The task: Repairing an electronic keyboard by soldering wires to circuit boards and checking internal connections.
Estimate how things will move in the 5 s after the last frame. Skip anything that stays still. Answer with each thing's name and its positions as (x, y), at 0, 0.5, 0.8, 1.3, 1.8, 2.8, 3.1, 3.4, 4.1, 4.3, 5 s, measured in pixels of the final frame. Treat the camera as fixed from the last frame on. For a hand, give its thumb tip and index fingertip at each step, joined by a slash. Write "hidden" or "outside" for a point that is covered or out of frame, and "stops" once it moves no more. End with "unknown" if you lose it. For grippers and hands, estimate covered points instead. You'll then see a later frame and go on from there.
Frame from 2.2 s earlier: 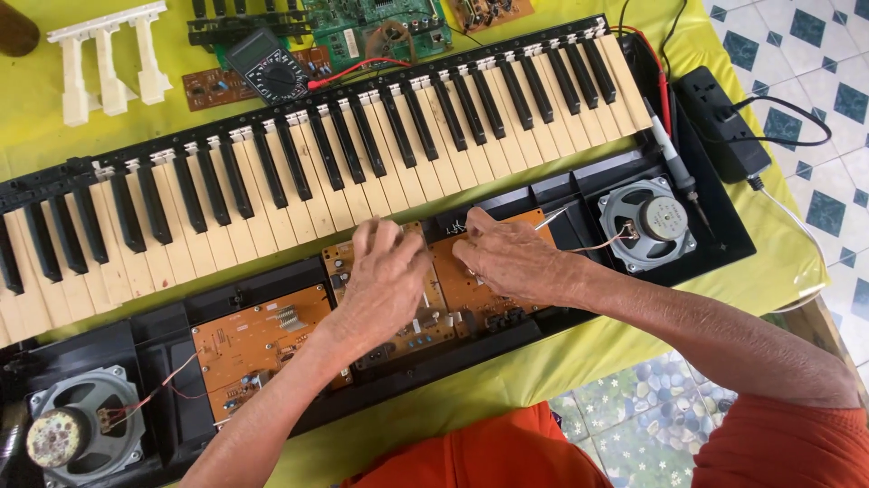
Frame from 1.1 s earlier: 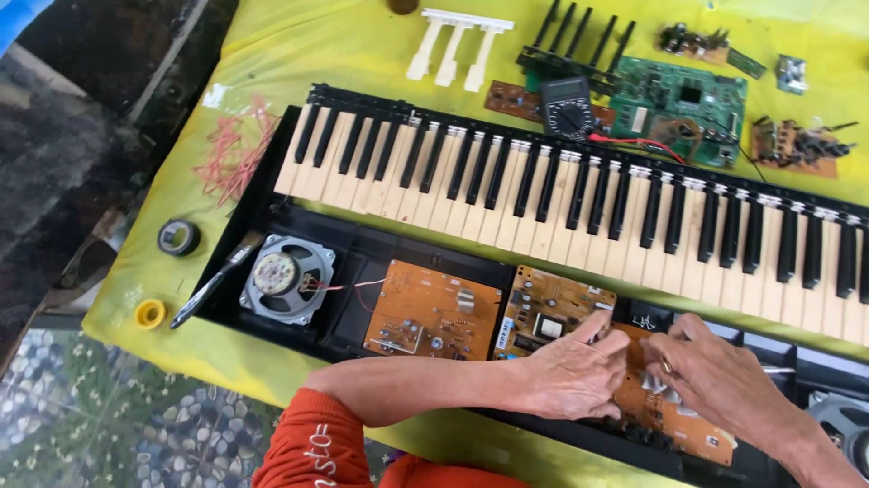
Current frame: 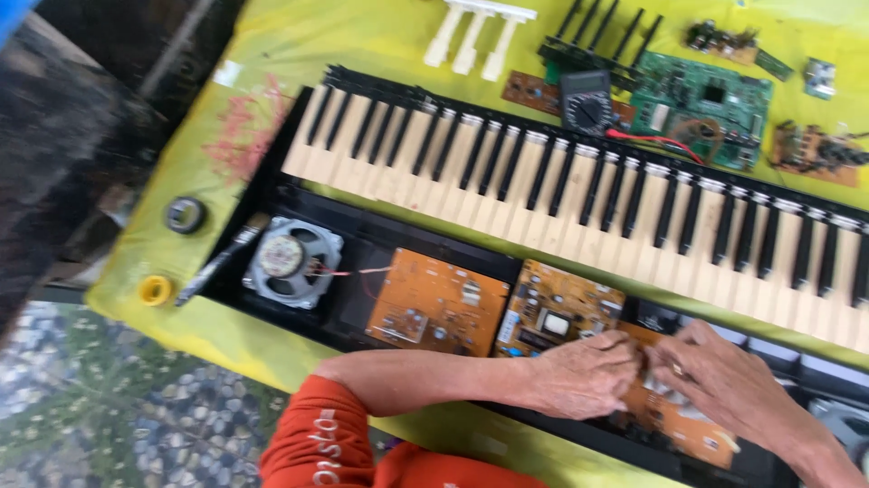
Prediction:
thin metal screwdriver: (781, 360) (776, 334) (744, 337) (737, 340) (728, 335) (735, 329) (729, 337) (733, 347) (725, 330) (724, 335) (730, 338)
left hand: (624, 405)/(622, 375) (631, 427)/(646, 363) (630, 430)/(646, 364) (637, 438)/(648, 365) (636, 437)/(645, 366) (633, 437)/(635, 367) (635, 435)/(645, 362) stops
right hand: (651, 371)/(667, 373) (658, 330)/(651, 331) (630, 326)/(634, 322) (626, 317)/(627, 318) (625, 325)/(631, 319) (635, 328)/(635, 322) (645, 318)/(645, 331) (624, 319)/(633, 320) (636, 328)/(630, 318) (625, 324)/(631, 315) (623, 319)/(632, 319)

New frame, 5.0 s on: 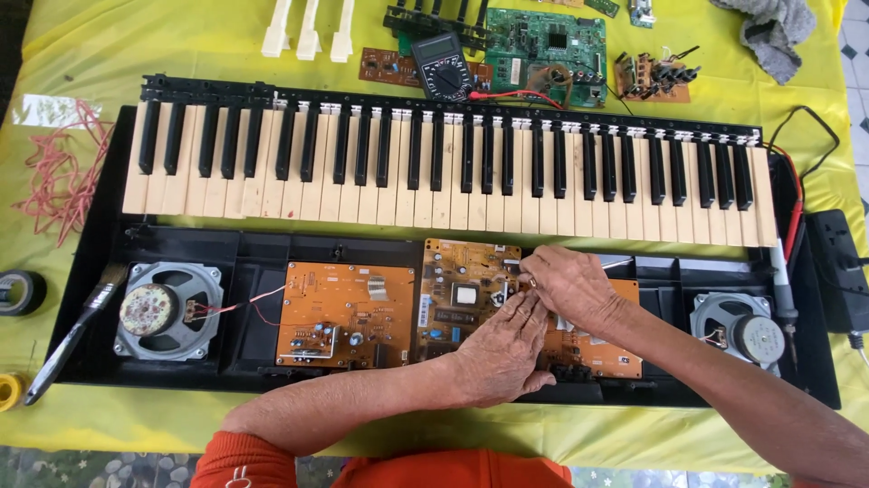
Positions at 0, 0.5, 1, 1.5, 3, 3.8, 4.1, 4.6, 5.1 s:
right hand: (525, 273)/(532, 271) (540, 276)/(537, 268) (531, 271)/(537, 268) (528, 277)/(534, 271) (545, 273)/(537, 277) (528, 275)/(531, 274) (526, 276)/(531, 271) (529, 274)/(535, 268) (529, 270)/(533, 268)

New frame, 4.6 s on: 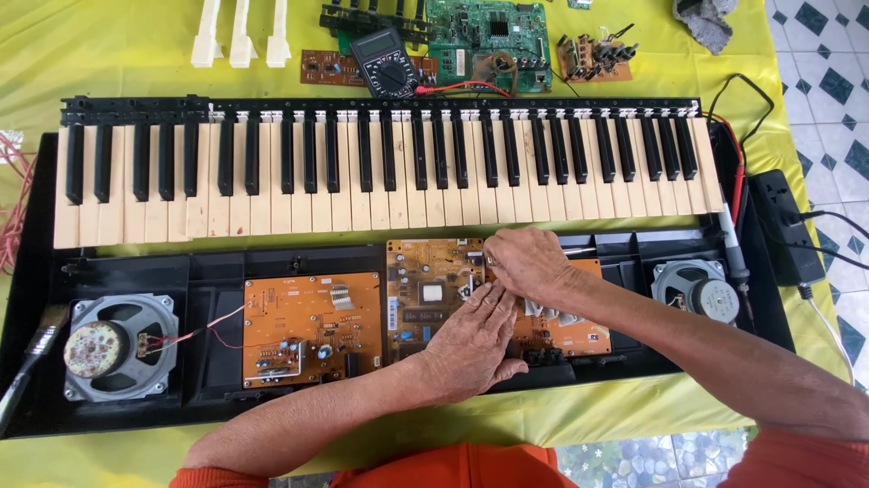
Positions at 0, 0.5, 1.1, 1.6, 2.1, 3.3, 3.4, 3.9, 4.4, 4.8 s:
thin metal screwdriver: (576, 251) (582, 254) hidden hidden (582, 242) (566, 235) (569, 236) (574, 241) (573, 240) (574, 247)

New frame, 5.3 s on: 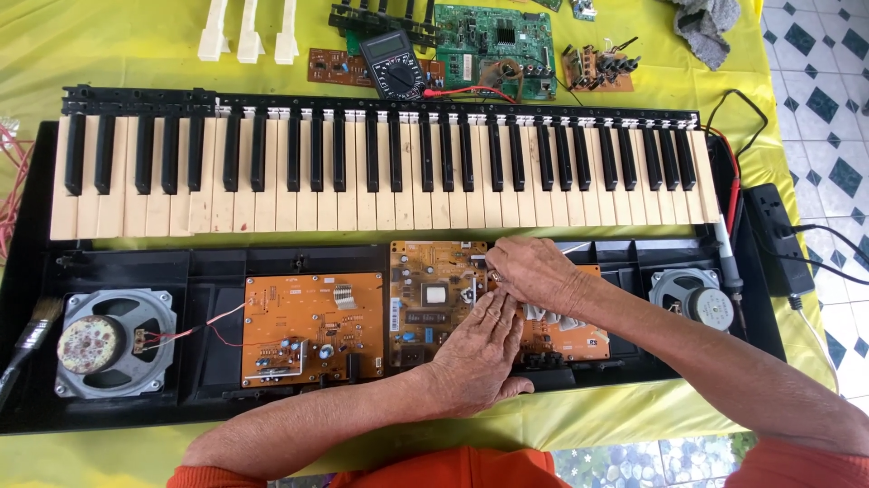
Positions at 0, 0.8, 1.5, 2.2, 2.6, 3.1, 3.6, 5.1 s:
left hand: (535, 389)/(521, 312) (534, 389)/(522, 313) (535, 389)/(522, 314) (533, 389)/(522, 315) (534, 388)/(521, 314) (535, 389)/(521, 313) (535, 384)/(521, 313) (479, 270)/(480, 270)
right hand: (501, 281)/(500, 263) (501, 264)/(501, 259) (496, 264)/(498, 260) (487, 268)/(500, 261) (495, 271)/(497, 261) (492, 272)/(497, 263) (491, 271)/(494, 258) (504, 268)/(502, 263)

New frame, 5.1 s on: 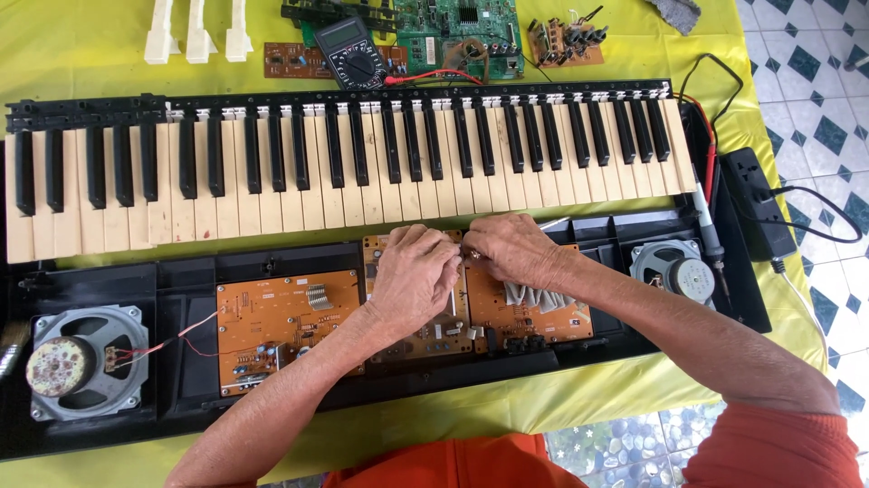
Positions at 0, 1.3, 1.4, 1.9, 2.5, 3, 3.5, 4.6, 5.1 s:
thin metal screwdriver: (551, 224) (695, 241) (726, 265) (685, 382) (700, 389) hidden hidden (641, 404) (597, 363)
left hand: (452, 260)/(454, 260) (471, 277)/(468, 259) (472, 276)/(470, 256) (556, 266)/(558, 248) (547, 275)/(544, 255) (593, 309)/(546, 268) (578, 324)/(604, 316) (504, 334)/(508, 319) (485, 388)/(474, 348)
right hand: (481, 255)/(479, 250) (585, 245)/(591, 234) (597, 256)/(603, 251) (598, 334)/(604, 335) (605, 336)/(610, 336) (631, 328)/(627, 331) (628, 422)/(627, 426) (605, 388)/(608, 393) (571, 361)/(576, 360)

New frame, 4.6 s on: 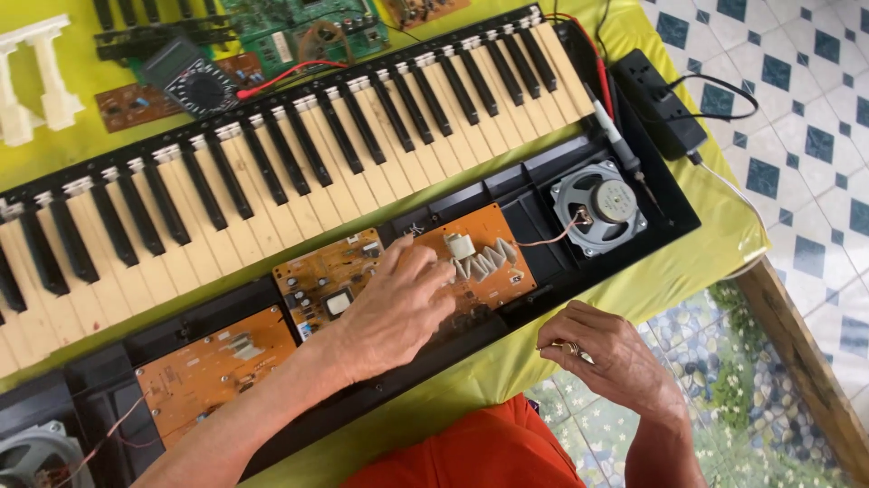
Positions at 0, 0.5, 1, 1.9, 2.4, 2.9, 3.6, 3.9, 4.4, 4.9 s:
thin metal screwdriver: (576, 352) (521, 329) (588, 310) (582, 341) hidden hidden (592, 325) (611, 306) (637, 279) (632, 269)
left hand: (438, 323)/(436, 307) (440, 380)/(418, 344) (442, 382)/(426, 352) (398, 233)/(399, 211) (406, 223)/(402, 208) (406, 223)/(402, 211) (401, 217)/(398, 215) (399, 223)/(401, 222) stops
right hand: (539, 348)/(544, 351) (496, 336)/(502, 332) (509, 358)/(498, 345) (507, 364)/(513, 371) (510, 377)/(504, 343) (513, 375)/(535, 388) (521, 359)/(530, 368) (556, 282)/(558, 282) (539, 282)/(547, 286) (542, 287)/(550, 292)

